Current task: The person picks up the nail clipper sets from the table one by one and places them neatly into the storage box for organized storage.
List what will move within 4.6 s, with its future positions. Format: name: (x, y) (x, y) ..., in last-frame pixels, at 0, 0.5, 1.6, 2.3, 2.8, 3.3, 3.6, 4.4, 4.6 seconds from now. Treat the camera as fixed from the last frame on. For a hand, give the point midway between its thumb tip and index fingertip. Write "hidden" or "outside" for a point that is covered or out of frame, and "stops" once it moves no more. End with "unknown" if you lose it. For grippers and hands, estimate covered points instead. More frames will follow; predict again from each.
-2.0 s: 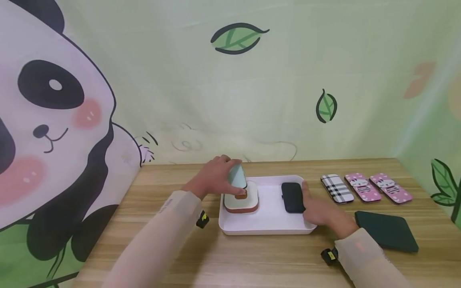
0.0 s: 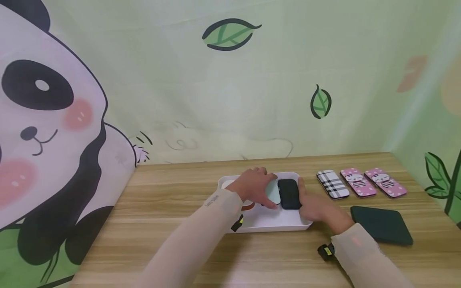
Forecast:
left hand: (270, 189) (269, 192) (269, 195) (268, 194) (269, 194) (270, 191) (268, 190) (253, 184) (247, 182)

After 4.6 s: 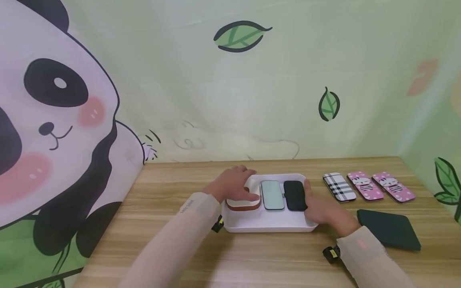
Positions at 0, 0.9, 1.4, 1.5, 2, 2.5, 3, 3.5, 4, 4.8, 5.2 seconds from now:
left hand: (253, 182) (231, 181) (226, 179) (227, 178) (235, 174) (240, 172) (237, 176) (234, 176) (235, 177) (237, 180) (237, 186)
right hand: (298, 191) (298, 191) (298, 191) (298, 191) (298, 191) (297, 191) (297, 191) (297, 190) (300, 188) (288, 172) (289, 174)

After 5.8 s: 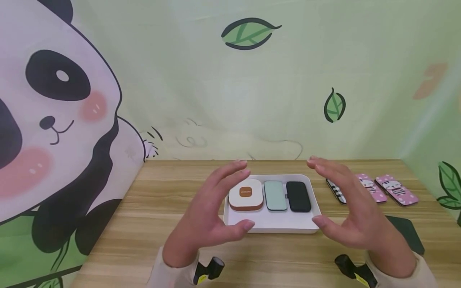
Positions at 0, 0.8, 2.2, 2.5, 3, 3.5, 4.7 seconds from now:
left hand: (247, 191) (243, 176) (232, 181) (232, 183) (232, 188) (231, 191) (226, 191)

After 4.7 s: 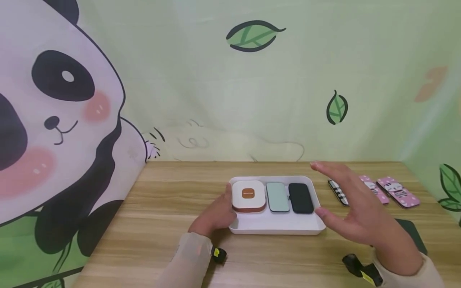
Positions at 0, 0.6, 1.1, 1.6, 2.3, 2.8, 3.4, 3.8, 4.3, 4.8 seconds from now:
large dark green nail clipper case: (409, 234) (409, 234) (409, 234) (391, 233) (391, 235) (380, 224) (336, 206) (308, 197) (284, 197) (265, 194)
right hand: (307, 185) (322, 187) (333, 200) (349, 218) (357, 225) (346, 217) (311, 200) (288, 193) (266, 194) (249, 192)

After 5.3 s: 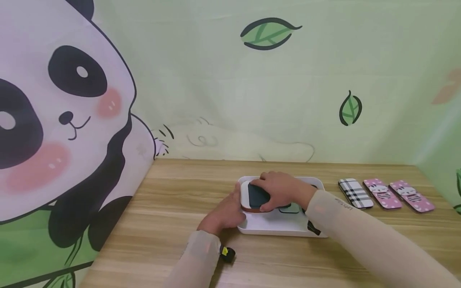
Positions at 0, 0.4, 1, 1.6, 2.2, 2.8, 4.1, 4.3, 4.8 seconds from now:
large dark green nail clipper case: (267, 196) (261, 194) (261, 193) stops
right hand: (251, 192) (247, 191) (257, 191) (254, 189) (254, 189) (267, 179) (332, 191) (336, 193) (338, 192)

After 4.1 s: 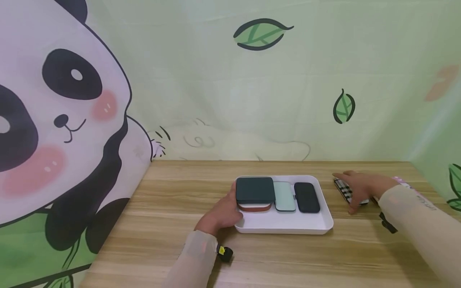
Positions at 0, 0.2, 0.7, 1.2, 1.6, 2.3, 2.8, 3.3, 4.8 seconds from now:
black and white plaid nail clipper case: (349, 191) (350, 191) (349, 192) (349, 193) (347, 193) (337, 187) (323, 187) (306, 189) (284, 197)
right hand: (328, 188) (332, 191) (334, 189) (333, 191) (330, 191) (320, 184) (306, 183) (291, 186) (272, 192)

